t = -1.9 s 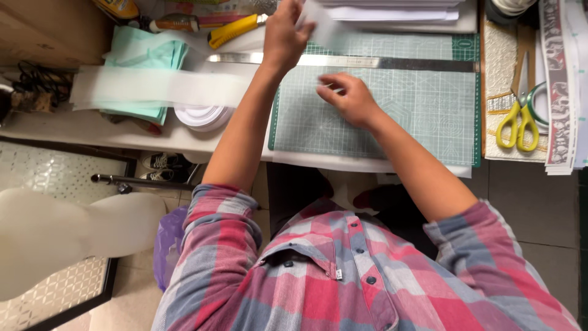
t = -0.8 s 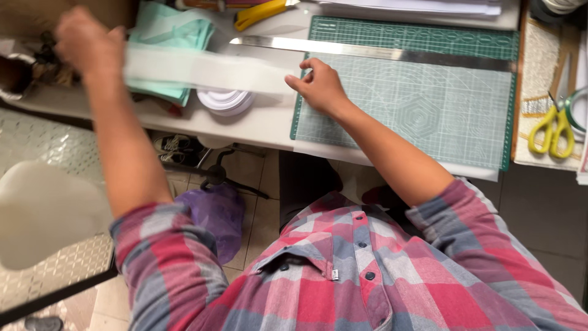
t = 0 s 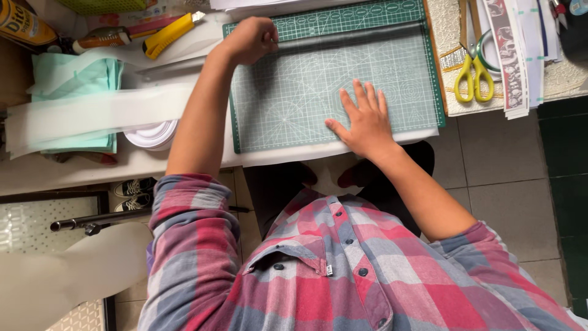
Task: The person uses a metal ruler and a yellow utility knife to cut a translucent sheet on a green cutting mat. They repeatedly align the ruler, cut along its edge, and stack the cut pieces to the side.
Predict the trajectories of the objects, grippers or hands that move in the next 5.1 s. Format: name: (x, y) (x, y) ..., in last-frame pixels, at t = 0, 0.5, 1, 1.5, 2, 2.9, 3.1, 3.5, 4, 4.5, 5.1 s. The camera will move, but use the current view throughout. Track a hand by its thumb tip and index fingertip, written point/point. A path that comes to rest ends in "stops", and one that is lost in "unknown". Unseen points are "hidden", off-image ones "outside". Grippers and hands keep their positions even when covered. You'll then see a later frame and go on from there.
metal ruler: (287, 45) (291, 41) (297, 58) (296, 59) (294, 54) stops
large translucent sheet: (334, 98) (333, 76) (334, 76) (330, 71) stops
left hand: (277, 46)/(275, 39) (287, 52)/(290, 33) (289, 70)/(291, 54) (283, 97)/(258, 74) (286, 97)/(255, 69) (283, 87)/(250, 63) stops
right hand: (328, 122)/(343, 89) (321, 98)/(338, 67) (331, 87)/(348, 67) (355, 65)/(378, 42) (356, 65)/(379, 43) (353, 65)/(382, 38) (354, 65)/(383, 40) (354, 66)/(383, 42) (353, 65)/(383, 39) (354, 66)/(382, 41) (355, 60)/(382, 41)

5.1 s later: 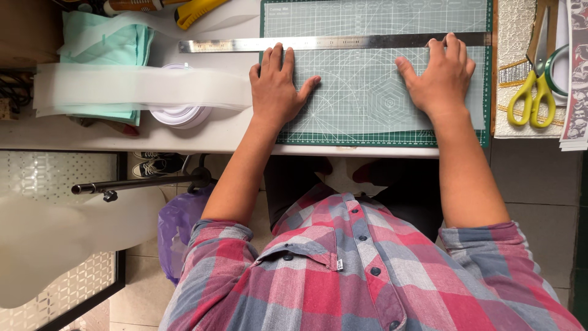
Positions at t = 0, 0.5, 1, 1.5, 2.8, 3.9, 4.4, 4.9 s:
yellow utility knife: (201, 9) outside outside (452, 19) (430, 24) (437, 25) (405, 25) (346, 25)
left hand: (319, 80)/(287, 50) (204, 3)/outside (319, 6)/outside (438, 25)/(454, 8) (419, 30)/(433, 17) (423, 31)/(439, 19) (392, 31)/(409, 17) (334, 32)/(352, 18)
right hand: (398, 60)/(433, 42) (400, 40)/(434, 36) (391, 43)/(425, 47) (386, 47)/(423, 42) (391, 50)/(427, 45) (390, 51)/(424, 50) (392, 50)/(426, 50) (396, 49)/(428, 49)

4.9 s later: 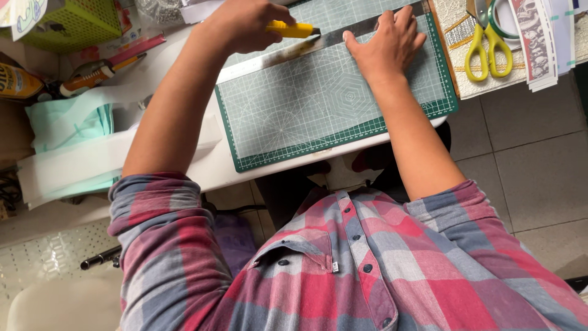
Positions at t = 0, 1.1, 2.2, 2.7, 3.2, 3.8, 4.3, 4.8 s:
yellow utility knife: (290, 30) (284, 29) (249, 43) (177, 68) (179, 52) (171, 61) stops
translucent strip: hidden hidden hidden hidden (317, 14) (295, 16) (182, 79) (130, 137)
left hand: (282, 41)/(295, 21) (279, 40)/(289, 22) (243, 52)/(250, 35) (168, 75)/(172, 56) (186, 45)/(173, 39) (228, 24)/(217, 35) (47, 130)/(46, 137) (40, 164)/(26, 168)
right hand: (349, 36)/(379, 26) (308, 68)/(312, 37) (279, 86)/(282, 50) (280, 83)/(284, 51) (295, 90)/(308, 44) (290, 84)/(303, 44) (258, 39)/(260, 44) (215, 125)/(221, 120)

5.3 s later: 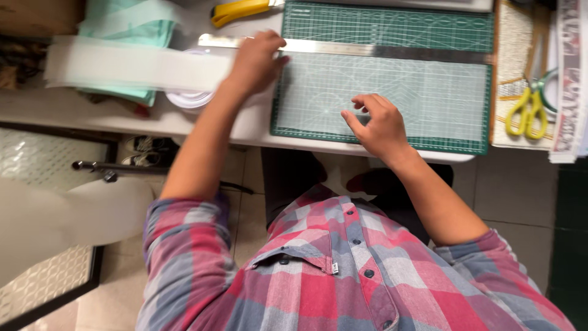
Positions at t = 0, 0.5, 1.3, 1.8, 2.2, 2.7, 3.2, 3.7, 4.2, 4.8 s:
metal ruler: (345, 50) (350, 50) (352, 36) (356, 34) (356, 34) (356, 34) (356, 35) (352, 41) (352, 44) (350, 46)
large translucent sheet: (381, 95) (385, 96) (387, 80) (387, 74) (387, 57) stops
left hand: (281, 57)/(281, 48) (312, 45)/(318, 46) (322, 33)/(327, 23) (344, 74)/(336, 44) (342, 90)/(329, 57) (340, 88)/(328, 55) (342, 74)/(325, 39) (341, 81)/(322, 46) stops
right hand: (343, 115)/(352, 103) (372, 130)/(389, 106) (372, 116)/(391, 86) (370, 106)/(391, 77) (367, 95)/(387, 67) (376, 88)/(398, 62) (375, 88)/(397, 61) (375, 88)/(402, 59) (400, 68)/(426, 49) (401, 70)/(425, 54)

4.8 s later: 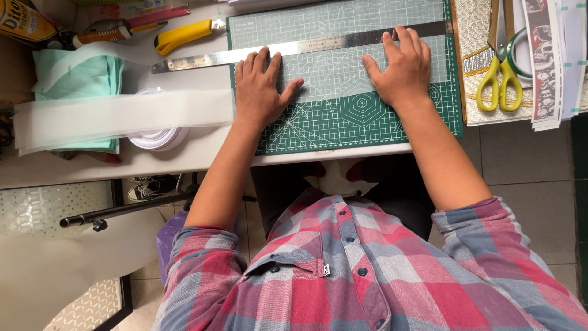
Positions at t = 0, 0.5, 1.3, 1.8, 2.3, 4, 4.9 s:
yellow utility knife: (187, 35) (187, 35) (187, 35) (187, 35) (187, 35) hidden (410, 16)
left hand: (301, 82)/(276, 55) (301, 82)/(274, 55) (294, 77)/(257, 52) stops
right hand: (364, 59)/(386, 36) (363, 58)/(386, 35) (363, 59)/(385, 36) (363, 59)/(386, 35) (364, 59)/(388, 36) (361, 43)/(396, 31) (361, 45)/(394, 38)

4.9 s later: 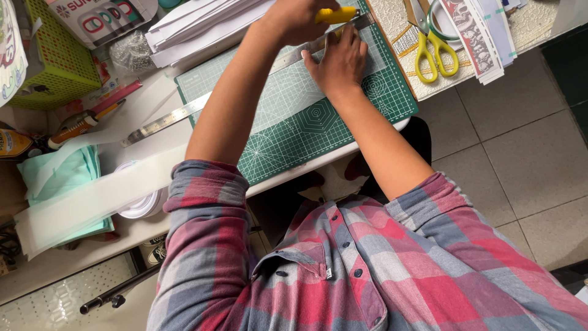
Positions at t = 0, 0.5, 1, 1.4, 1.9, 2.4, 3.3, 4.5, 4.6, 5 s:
yellow utility knife: (333, 16) (302, 29) (256, 50) (256, 52) (257, 53) (229, 65) (201, 82) (170, 97) (165, 100) (159, 103)
left hand: (329, 24)/(338, 5) (297, 38)/(306, 19) (250, 61)/(260, 40) (249, 63)/(259, 42) (247, 65)/(256, 43) (222, 75)/(230, 55) (193, 92)/(201, 72) (162, 110)/(166, 88) (156, 114)/(160, 91) (153, 116)/(151, 94)
right hand: (305, 53)/(333, 37) (308, 51)/(336, 39) (310, 49)/(336, 37) (304, 47)/(299, 48) (288, 78)/(286, 57) (274, 77)/(285, 60) (260, 98)/(262, 67) (231, 114)/(238, 79) stops

